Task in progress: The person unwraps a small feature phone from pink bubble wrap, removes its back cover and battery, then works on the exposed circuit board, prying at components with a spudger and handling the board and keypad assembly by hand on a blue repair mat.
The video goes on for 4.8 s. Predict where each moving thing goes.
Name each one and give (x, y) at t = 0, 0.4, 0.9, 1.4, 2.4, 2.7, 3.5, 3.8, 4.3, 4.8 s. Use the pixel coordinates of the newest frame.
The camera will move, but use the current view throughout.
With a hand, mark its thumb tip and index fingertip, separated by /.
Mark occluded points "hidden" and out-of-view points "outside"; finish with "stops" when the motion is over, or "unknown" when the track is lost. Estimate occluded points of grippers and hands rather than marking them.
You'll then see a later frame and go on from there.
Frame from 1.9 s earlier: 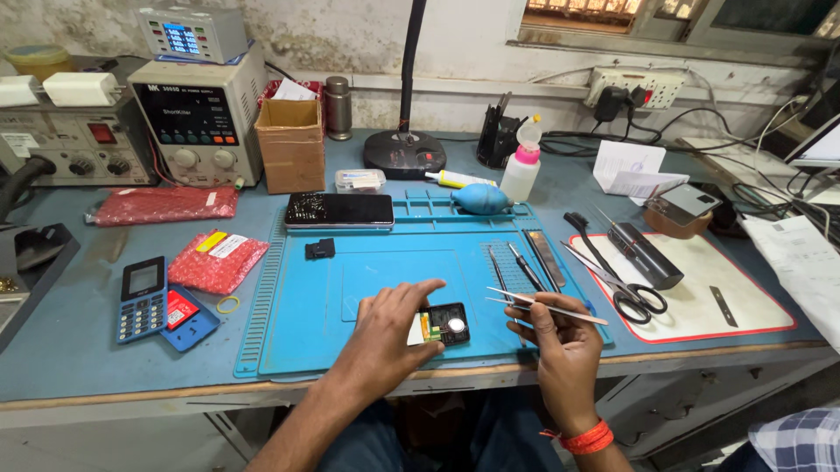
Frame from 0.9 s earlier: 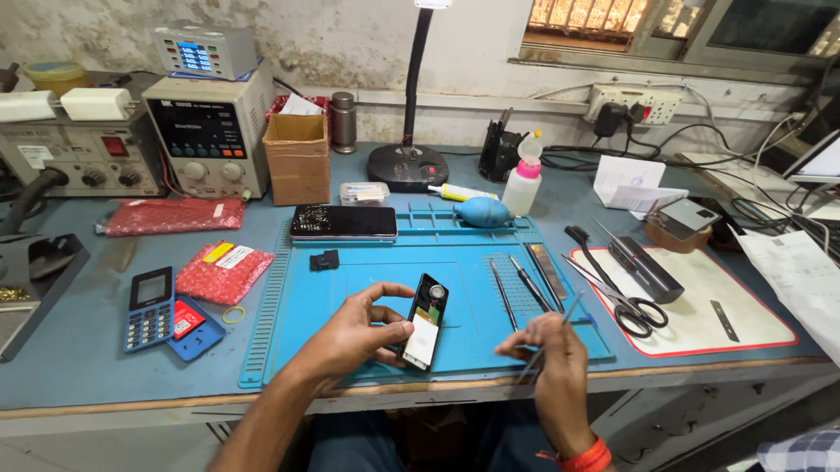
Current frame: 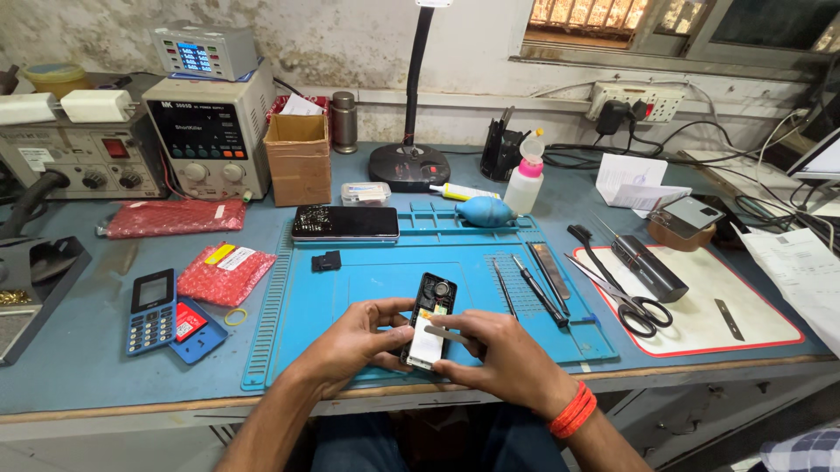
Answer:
opened feature phone with exposed circuit board: (429, 323) (433, 323) (418, 318) (402, 300) (402, 292) (387, 292) (388, 281) stops
metal tweezers: (506, 298) (481, 278) (457, 287) (504, 276) (487, 285) stops
pink bubble wrap pouch with yellow and white labels: (226, 274) (226, 274) (226, 274) (226, 274) (226, 274) (226, 274) (259, 233) (409, 281) (419, 305) (427, 329)
left hand: (414, 329)/(421, 308) (413, 332)/(425, 309) (416, 325)/(409, 288) (401, 316)/(398, 277) (410, 321)/(404, 314) (394, 317)/(389, 308) (274, 257)/(247, 206) (408, 310)/(397, 247) (424, 316)/(410, 268) (409, 291)/(423, 292)
right hand: (438, 368)/(431, 322) (459, 287)/(463, 277) (468, 303)/(468, 282) (511, 281)/(503, 254) (497, 292)/(485, 273) (501, 292)/(486, 273) (486, 292)/(485, 274) (456, 294)/(455, 273) (448, 295)/(443, 274) (455, 297)/(453, 292)

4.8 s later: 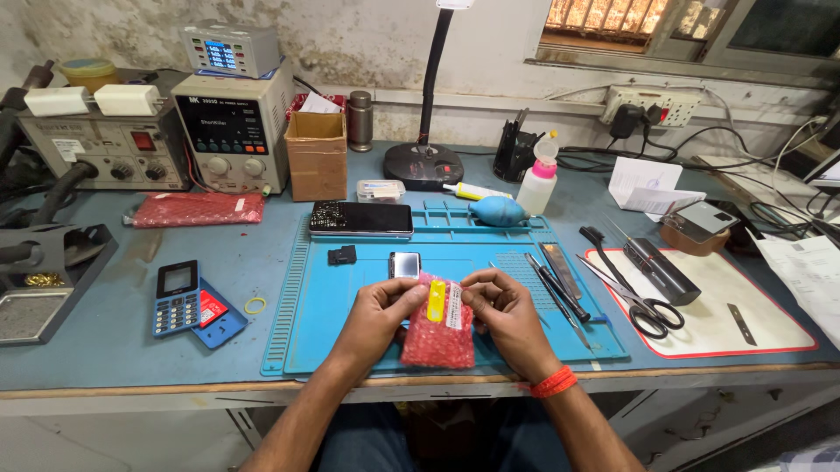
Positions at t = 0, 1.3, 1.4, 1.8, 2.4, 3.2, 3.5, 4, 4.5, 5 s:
pink bubble wrap pouch with yellow and white labels: (440, 324) (446, 304) (445, 303) (449, 303) (452, 322) (454, 303) (454, 297) (457, 278) (453, 276) (455, 290)
left hand: (421, 288)/(434, 289) (440, 297)/(439, 293) (439, 299)/(438, 294) (443, 304)/(445, 295) (438, 295)/(442, 302) (449, 297)/(451, 298) (447, 294)/(450, 297) (448, 295)/(450, 293) (448, 294)/(445, 290) (448, 293)/(452, 294)
right hand: (466, 295)/(463, 290) (452, 300)/(450, 294) (451, 301)/(451, 292) (453, 299)/(453, 293) (459, 299)/(458, 305) (458, 306)/(461, 307) (460, 304)/(462, 309) (458, 297)/(453, 298) (453, 309)/(449, 302) (462, 305)/(463, 309)

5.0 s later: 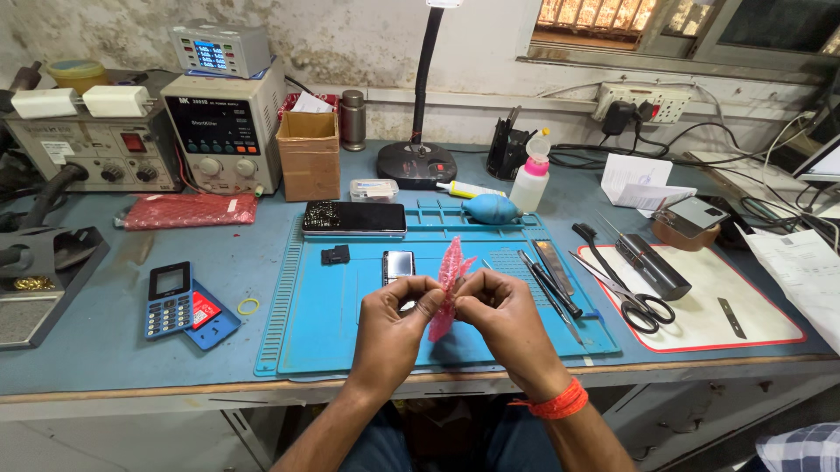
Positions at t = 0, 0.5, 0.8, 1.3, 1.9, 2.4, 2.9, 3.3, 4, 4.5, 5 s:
pink bubble wrap pouch with yellow and white labels: (448, 287) (441, 280) (439, 296) (434, 314) (437, 320) (436, 323) (438, 326) (438, 323) (439, 313) (437, 319) (435, 309)
left hand: (442, 290)/(445, 291) (432, 284)/(425, 278) (432, 291)/(426, 279) (437, 296)/(440, 272) (441, 297)/(444, 273) (439, 299)/(442, 275) (440, 301)/(444, 276) (437, 297)/(440, 275) (447, 311)/(443, 271) (431, 292)/(433, 271) (436, 299)/(440, 271)
right hand: (456, 302)/(457, 306) (458, 303)/(463, 307) (466, 290)/(466, 285) (441, 307)/(444, 273) (453, 307)/(447, 284) (444, 309)/(444, 283) (449, 301)/(454, 303) (451, 303)/(452, 300) (450, 299)/(451, 288) (459, 290)/(455, 295) (447, 292)/(445, 296)

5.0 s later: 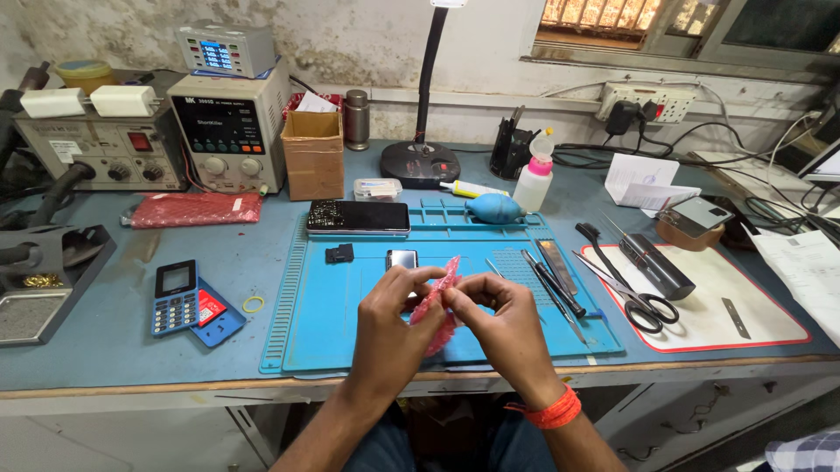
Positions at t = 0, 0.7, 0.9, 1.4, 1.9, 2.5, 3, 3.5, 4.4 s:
pink bubble wrap pouch with yellow and white labels: (438, 308) (442, 304) (437, 304) (440, 305) (435, 282) (440, 278) (446, 294) (438, 282) (439, 290)
left hand: (440, 298)/(444, 270) (440, 290)/(434, 269) (440, 288)/(434, 270) (442, 289)/(436, 272) (429, 282)/(418, 259) (444, 290)/(425, 261) (438, 291)/(415, 262) (447, 289)/(431, 284) (444, 292)/(435, 302)
right hand: (451, 292)/(448, 295) (447, 300)/(445, 301) (454, 296)/(446, 301) (466, 292)/(459, 299) (458, 289)/(455, 284) (453, 293)/(446, 292) (472, 293)/(465, 300) (450, 303)/(448, 297) (472, 291)/(466, 297)

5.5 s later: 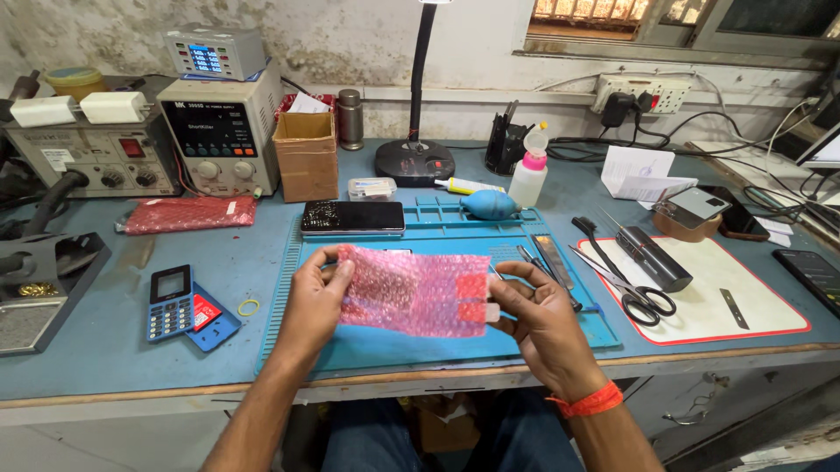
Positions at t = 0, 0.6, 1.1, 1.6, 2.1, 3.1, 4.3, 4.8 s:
pink bubble wrap pouch with yellow and white labels: (412, 292) (424, 341) (434, 336) (431, 327) (422, 322) (412, 327) (401, 310) (398, 316)
left hand: (351, 261)/(358, 253) (451, 310)/(446, 318) (433, 307)/(431, 315) (423, 320)/(412, 311) (449, 343)/(453, 324) (453, 333)/(462, 316) (384, 253)/(382, 245) (377, 250)/(374, 252)
right hand: (500, 286)/(498, 270) (459, 315)/(461, 294) (467, 314)/(473, 294) (474, 308)/(478, 301) (470, 306)/(476, 299) (471, 319)/(480, 326) (468, 323)/(441, 317) (469, 340)/(425, 334)

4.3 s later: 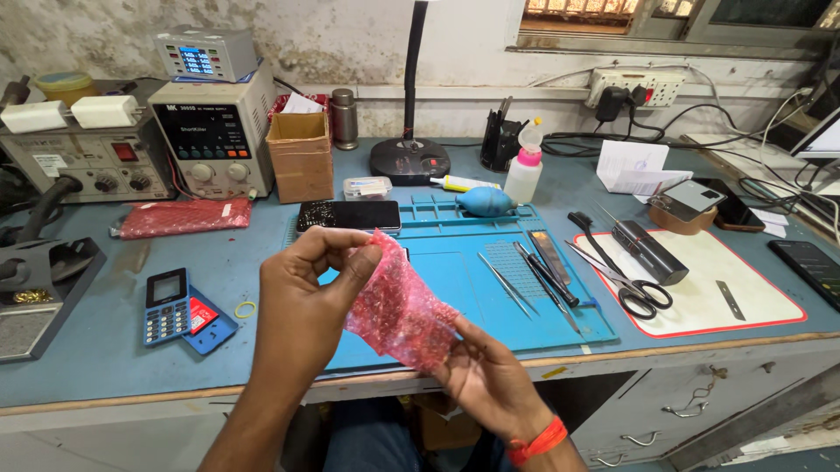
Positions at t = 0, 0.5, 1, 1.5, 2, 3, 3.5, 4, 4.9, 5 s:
pink bubble wrap pouch with yellow and white labels: (398, 308) (394, 314) (385, 309) (252, 239) (290, 301) (280, 321) stops
translucent grey anti-static bag with part: hidden hidden (416, 326) (452, 315) (451, 300) (425, 310) (386, 278) (396, 273) (364, 258) (363, 258)
left hand: (379, 252)/(377, 243) (372, 249)/(369, 250) (341, 236)/(339, 233) (177, 244)/(154, 230) (228, 315)/(219, 316) (403, 295)/(397, 245) (389, 273)/(370, 256) (405, 284)/(394, 255) (399, 270)/(380, 262) (396, 270)/(379, 261)
right hand: (465, 320)/(439, 314) (467, 337)/(423, 332) (472, 343)/(440, 327) (485, 310)/(483, 299) (476, 282)/(481, 268) (454, 310)/(448, 285) (478, 281)/(447, 293) (460, 296)/(452, 283) (451, 294)/(446, 297) (449, 291)/(445, 294)

